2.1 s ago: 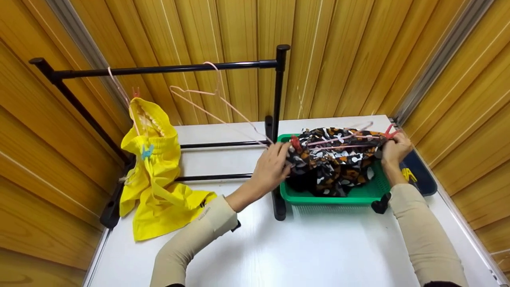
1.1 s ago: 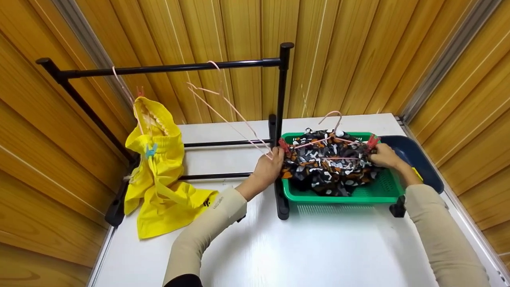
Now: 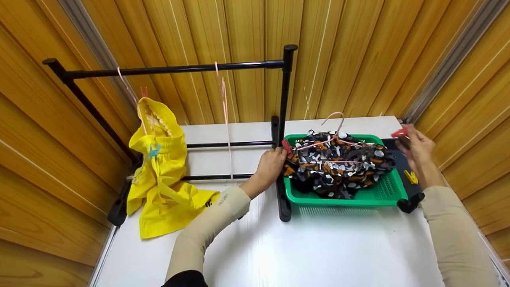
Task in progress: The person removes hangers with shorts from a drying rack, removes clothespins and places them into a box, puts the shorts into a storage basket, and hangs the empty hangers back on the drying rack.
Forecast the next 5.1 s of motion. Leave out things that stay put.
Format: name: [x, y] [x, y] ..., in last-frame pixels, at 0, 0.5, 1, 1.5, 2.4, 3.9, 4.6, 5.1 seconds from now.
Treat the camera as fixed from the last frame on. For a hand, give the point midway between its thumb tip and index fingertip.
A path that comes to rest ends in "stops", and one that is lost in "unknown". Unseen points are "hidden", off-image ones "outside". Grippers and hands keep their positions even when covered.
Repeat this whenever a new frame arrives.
red clothespin: [399, 134] [421, 172] hidden hidden [421, 183] stops
red clothespin: [287, 147] [287, 147] [287, 147] [287, 147] [286, 148] [304, 126] [416, 118] [415, 159]
right hand: [407, 131] [428, 177] [428, 180] [391, 148] [295, 144] [307, 126] [419, 120] [421, 164]

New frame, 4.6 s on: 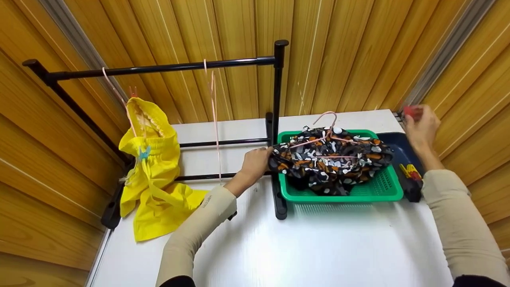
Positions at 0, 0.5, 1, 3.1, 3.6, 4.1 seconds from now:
pink wire hanger: [328, 143] [329, 143] [329, 142] [342, 114] [339, 135] [363, 135]
red clothespin: [411, 112] [410, 153] [409, 167] hidden [415, 173] [415, 173]
left hand: [273, 159] [273, 157] [272, 157] [289, 147] [297, 144] [277, 135]
right hand: [414, 114] [417, 158] [416, 168] [391, 136] [379, 145] [413, 141]

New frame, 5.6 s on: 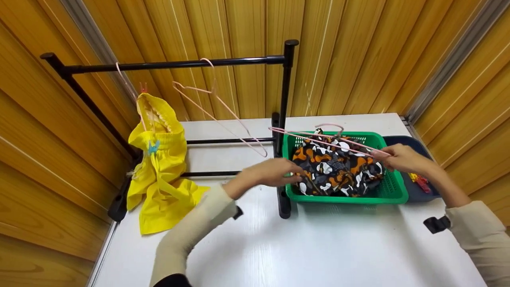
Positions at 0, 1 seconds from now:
pink wire hanger: [328, 140] [258, 100]
left hand: [307, 180] [196, 67]
right hand: [377, 161] [287, 135]

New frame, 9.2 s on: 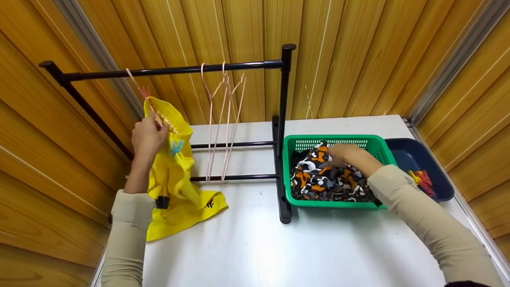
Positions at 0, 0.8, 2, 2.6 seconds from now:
camouflage shorts: [328, 175] [342, 172] stops
yellow shorts: [174, 174] [199, 174] [202, 165] hidden
pink wire hanger: [152, 109] [189, 113] [189, 114] hidden
red clothespin: [145, 92] [178, 92] [149, 88] hidden
left hand: [168, 126] [173, 91] [154, 94] unknown
right hand: [330, 165] [219, 142] [227, 145] unknown

